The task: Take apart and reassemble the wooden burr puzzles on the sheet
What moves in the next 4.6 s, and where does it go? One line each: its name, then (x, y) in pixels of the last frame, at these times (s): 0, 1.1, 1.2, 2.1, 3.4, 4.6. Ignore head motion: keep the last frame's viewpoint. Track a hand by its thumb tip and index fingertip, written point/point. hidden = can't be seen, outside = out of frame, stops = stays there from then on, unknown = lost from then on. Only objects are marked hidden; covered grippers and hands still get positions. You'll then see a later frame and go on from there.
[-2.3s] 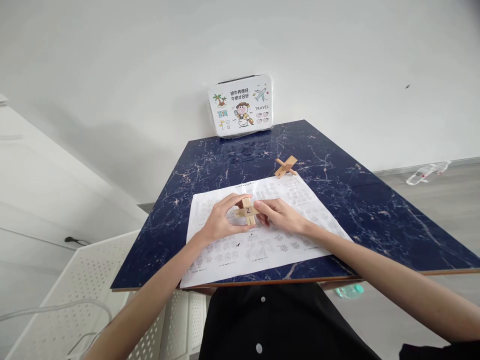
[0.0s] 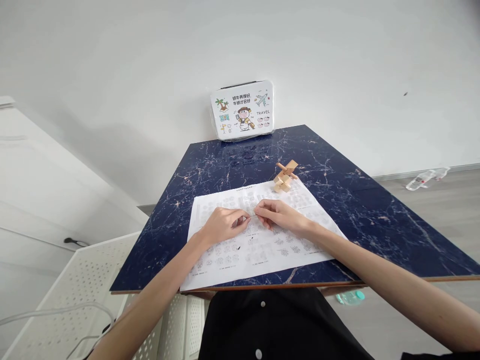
brown three-slat wooden cross puzzle: (287, 169) (287, 169) (287, 169) (283, 167) (244, 187) (235, 201)
left hand: (248, 220)/(248, 221) (248, 220)/(248, 222) (248, 220)/(248, 222) (243, 217)/(245, 219) (243, 209)/(233, 183) (243, 214)/(236, 192)
right hand: (252, 209)/(261, 219) (252, 209)/(261, 219) (252, 209)/(261, 219) (278, 158)/(280, 163) (254, 182)/(256, 182) (245, 202)/(245, 203)

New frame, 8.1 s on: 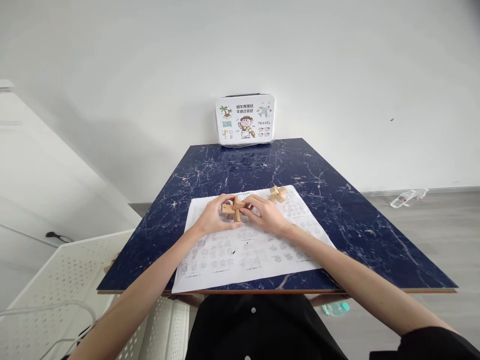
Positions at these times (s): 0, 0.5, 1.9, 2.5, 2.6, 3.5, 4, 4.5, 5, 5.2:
right hand: (242, 209)/(240, 209) (242, 209)/(242, 206) (243, 203)/(250, 208) (241, 208)/(246, 213) stops

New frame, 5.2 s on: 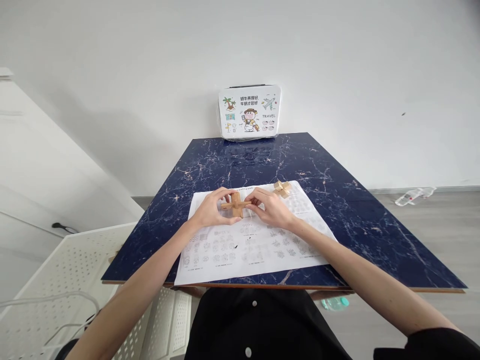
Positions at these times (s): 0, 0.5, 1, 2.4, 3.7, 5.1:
brown three-slat wooden cross puzzle: (236, 205) (236, 206) (236, 206) (230, 196) (238, 203) (246, 211)
left hand: (238, 219)/(239, 194) (238, 220)/(240, 194) (239, 219)/(239, 195) (235, 209)/(227, 179) (238, 212)/(241, 198) (232, 207)/(238, 206)
right hand: (247, 204)/(247, 205) (247, 205)/(247, 207) (247, 204)/(247, 205) (250, 193)/(252, 185) (248, 199)/(245, 205) (248, 214)/(238, 215)

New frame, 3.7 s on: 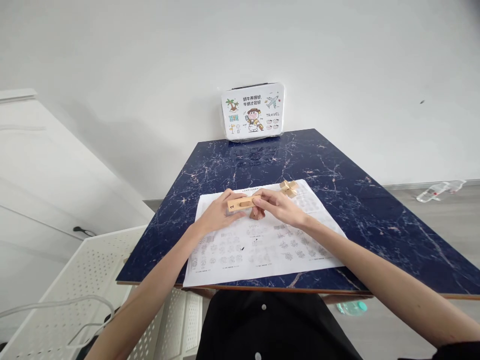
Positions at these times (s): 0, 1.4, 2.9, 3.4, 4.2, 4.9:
light wooden burr puzzle: (289, 188) (289, 188) (289, 188) (289, 188) (289, 188) (270, 196)
brown three-slat wooden cross puzzle: (243, 204) (248, 213) (246, 212) (244, 211) (218, 198) (210, 198)
left hand: (244, 213)/(247, 198) (238, 208)/(244, 207) (255, 228)/(252, 197) (254, 220)/(255, 202) (225, 198)/(222, 190) (236, 201)/(239, 196)
right hand: (253, 199)/(251, 206) (253, 215)/(243, 216) (253, 202)/(252, 203) (254, 204)/(250, 200) (259, 202)/(255, 201) (279, 188)/(275, 185)

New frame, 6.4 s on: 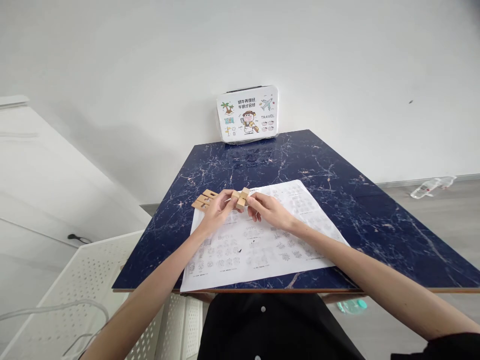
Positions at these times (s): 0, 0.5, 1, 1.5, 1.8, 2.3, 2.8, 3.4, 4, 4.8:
light wooden burr puzzle: (241, 200) (241, 207) (239, 205) (240, 203) (240, 202) (241, 203) (240, 204) (241, 203) (250, 194) (240, 210)
left hand: (238, 197)/(240, 196) (252, 221)/(247, 194) (248, 212)/(246, 194) (246, 213)/(246, 188) (245, 209)/(251, 195) (244, 209)/(252, 199) (248, 216)/(251, 194) (250, 217)/(246, 191) (238, 209)/(232, 196) (240, 199)/(240, 210)
right hand: (247, 197)/(250, 210) (244, 208)/(249, 210) (248, 199)/(250, 202) (247, 201)/(253, 205) (247, 203)/(253, 206) (247, 205)/(250, 209) (248, 202)/(259, 211) (250, 200)/(262, 211) (256, 190)/(266, 202) (245, 214)/(254, 219)

